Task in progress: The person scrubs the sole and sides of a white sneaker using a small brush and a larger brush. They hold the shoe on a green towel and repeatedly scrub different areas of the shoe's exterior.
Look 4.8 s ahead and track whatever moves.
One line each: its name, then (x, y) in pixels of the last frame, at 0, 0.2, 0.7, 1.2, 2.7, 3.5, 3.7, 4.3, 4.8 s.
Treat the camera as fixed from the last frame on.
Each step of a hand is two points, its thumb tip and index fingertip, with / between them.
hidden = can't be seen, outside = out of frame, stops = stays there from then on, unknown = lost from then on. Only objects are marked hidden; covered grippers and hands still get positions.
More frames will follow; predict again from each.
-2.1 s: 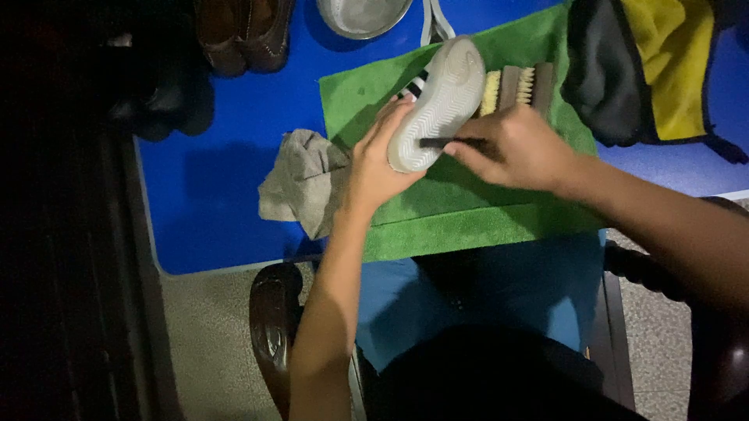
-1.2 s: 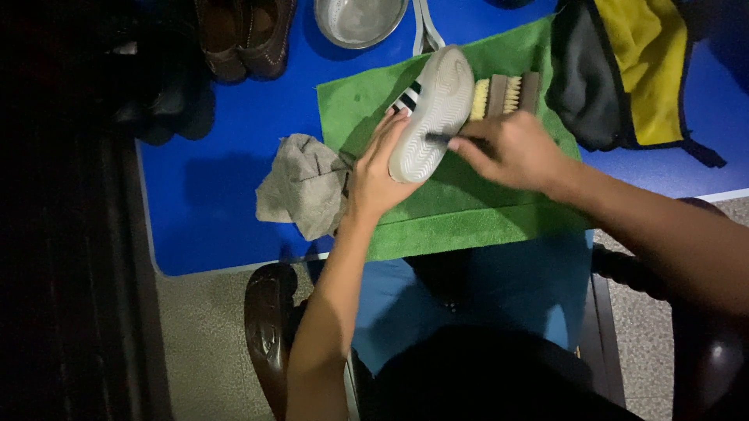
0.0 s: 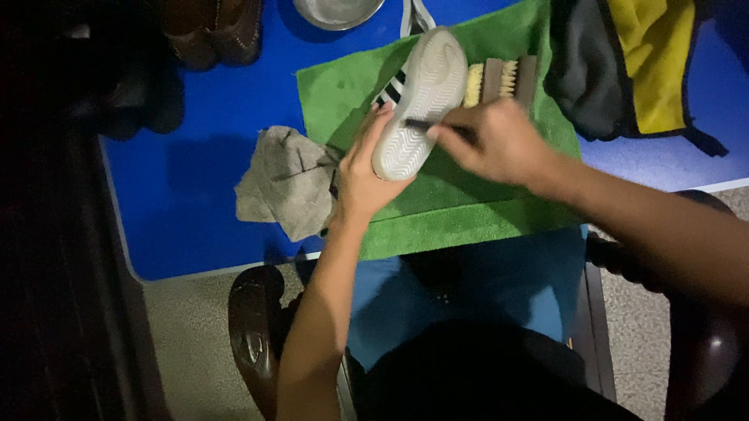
white sneaker with black stripes: (418, 104) (418, 111) (412, 117) (423, 108) (411, 113) (407, 123) (410, 123) (413, 118) (415, 116)
small black toothbrush: (451, 130) (453, 129) (450, 141) (471, 120) (474, 126) (461, 149) (482, 116) (458, 139) (451, 146)
right hand: (439, 132)/(447, 136) (445, 130)/(454, 141) (432, 138)/(446, 146) (457, 120)/(460, 128) (458, 125)/(476, 141) (439, 147)/(458, 162) (465, 109)/(478, 128) (438, 143)/(469, 159) (431, 148)/(459, 158)

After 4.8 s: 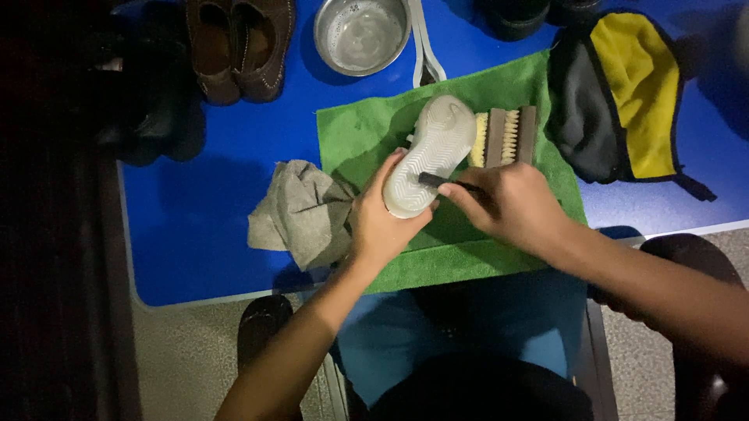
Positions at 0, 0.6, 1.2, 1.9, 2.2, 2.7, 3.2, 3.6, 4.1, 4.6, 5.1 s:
white sneaker with black stripes: (429, 157) (429, 160) (428, 162) (427, 173) (428, 176) (437, 179) (436, 175) (436, 171) (435, 169) (430, 167) (424, 152)
small black toothbrush: (466, 188) (471, 200) (474, 201) (525, 133) (487, 173) (496, 188) (515, 164) (506, 184) (522, 158) (510, 172) (517, 121)
left hand: (433, 208)/(401, 156) (426, 213)/(408, 155) (426, 215)/(419, 158) (407, 234)/(423, 174) (419, 225)/(433, 200) (422, 222)/(454, 206) (434, 227)/(449, 195) (434, 225)/(449, 180) (431, 222)/(447, 177) (422, 221)/(436, 164) (426, 188)/(443, 120)
right hand: (447, 189)/(472, 199) (436, 212)/(453, 205) (439, 219)/(452, 212) (460, 174)/(487, 154) (442, 193)/(481, 197) (451, 215)/(489, 211) (466, 205)/(511, 195) (463, 199)/(505, 211) (472, 174)/(511, 185) (449, 186)/(496, 203) (440, 125)/(505, 156)

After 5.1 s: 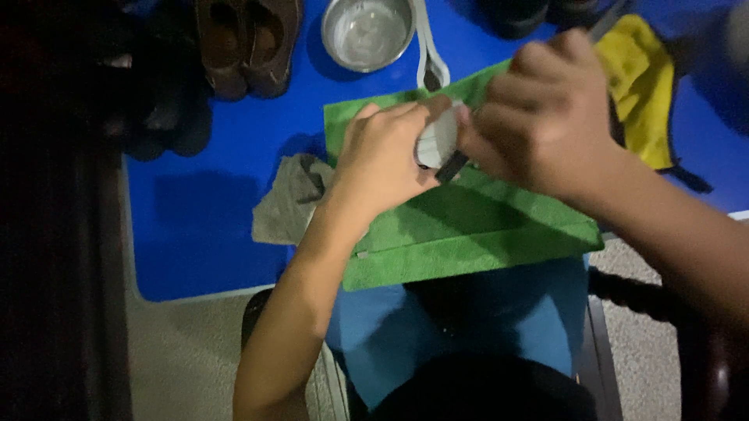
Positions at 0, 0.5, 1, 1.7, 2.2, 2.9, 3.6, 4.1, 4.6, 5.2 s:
white sneaker with black stripes: (431, 136) (435, 116) (445, 126) (440, 125) (453, 133) (448, 133) (455, 130) (436, 134) (435, 133) (436, 166)
small black toothbrush: (524, 96) (508, 75) (521, 61) (518, 49) (525, 51) (525, 61) (517, 91) (541, 88) (503, 114) (514, 145)
left hand: (433, 172)/(450, 103) (445, 164)/(454, 101) (446, 170)/(471, 91) (441, 168)/(451, 105) (453, 176)/(471, 96) (455, 174)/(453, 113) (482, 149)/(431, 111) (458, 133)/(408, 128) (452, 143)/(419, 124) (446, 198)/(399, 162)
right hand: (450, 102)/(512, 132) (451, 80)/(511, 96) (475, 58)/(519, 79) (490, 32)/(530, 59) (492, 27)/(537, 59) (504, 12)/(546, 61) (499, 54)/(539, 87) (535, 53)/(554, 102) (492, 78)/(515, 125) (500, 113)/(515, 149)

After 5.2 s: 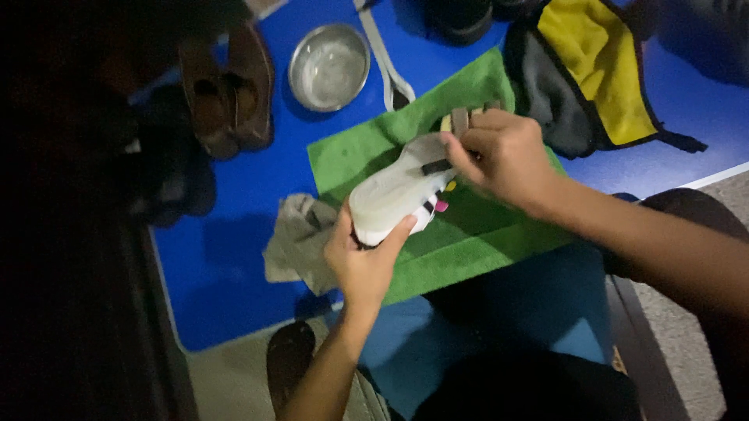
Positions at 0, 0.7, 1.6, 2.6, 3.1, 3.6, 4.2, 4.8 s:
small black toothbrush: (469, 158) (458, 141) (447, 173) (448, 156) (450, 155) (449, 171) (452, 150) (445, 157)
left hand: (417, 220)/(368, 195) (398, 257)/(364, 182) (381, 251)/(367, 191) (385, 252)/(373, 190) (379, 248)/(373, 189) stops
right hand: (448, 132)/(472, 160) (458, 142)/(467, 151) (436, 178)/(452, 184) (433, 156)/(447, 165) (433, 155)/(455, 170) (436, 173)/(457, 188) (434, 159)/(454, 174) (427, 156)/(447, 173)

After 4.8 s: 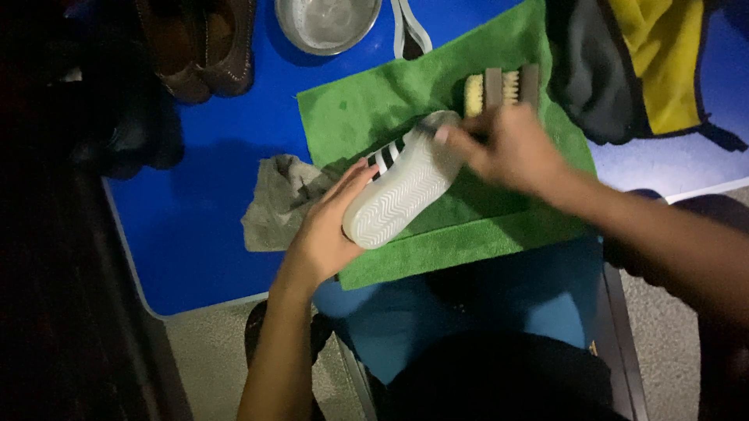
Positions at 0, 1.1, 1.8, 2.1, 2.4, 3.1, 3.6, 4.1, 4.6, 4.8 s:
small black toothbrush: (466, 134) (436, 184) (445, 170) (446, 173) (448, 168) (474, 127) (462, 160) (453, 178) (463, 160) (460, 172)
right hand: (446, 132)/(465, 152) (420, 185)/(440, 197) (427, 167)/(449, 189) (428, 172)/(456, 194) (427, 167)/(456, 189) (454, 119)/(476, 147) (443, 158)/(469, 180) (431, 177)/(458, 197) (443, 160)/(476, 178) (441, 171)/(471, 189)

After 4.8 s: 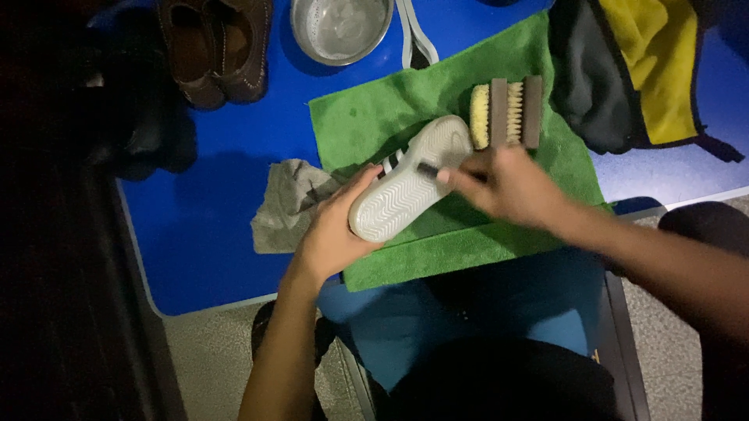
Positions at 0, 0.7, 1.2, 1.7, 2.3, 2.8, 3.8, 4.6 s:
white sneaker with black stripes: (410, 179) (411, 159) (406, 161) (409, 163) (413, 161) (417, 161) (417, 157) (410, 151)
small black toothbrush: (466, 177) (495, 125) (478, 149) (486, 134) outside (381, 7) (399, 3) (481, 96)
left hand: (385, 235)/(381, 164) (401, 224)/(376, 159) (393, 223)/(369, 150) (399, 222)/(376, 154) (410, 226)/(376, 178) (411, 229)/(378, 167) (409, 224)/(376, 153) (406, 211)/(374, 157)
right hand: (448, 175)/(476, 193) (483, 118)/(489, 127) (462, 151)/(466, 150) (476, 137)/(478, 137) outside (386, 6)/outside (404, 6)/outside (460, 94)/(493, 97)

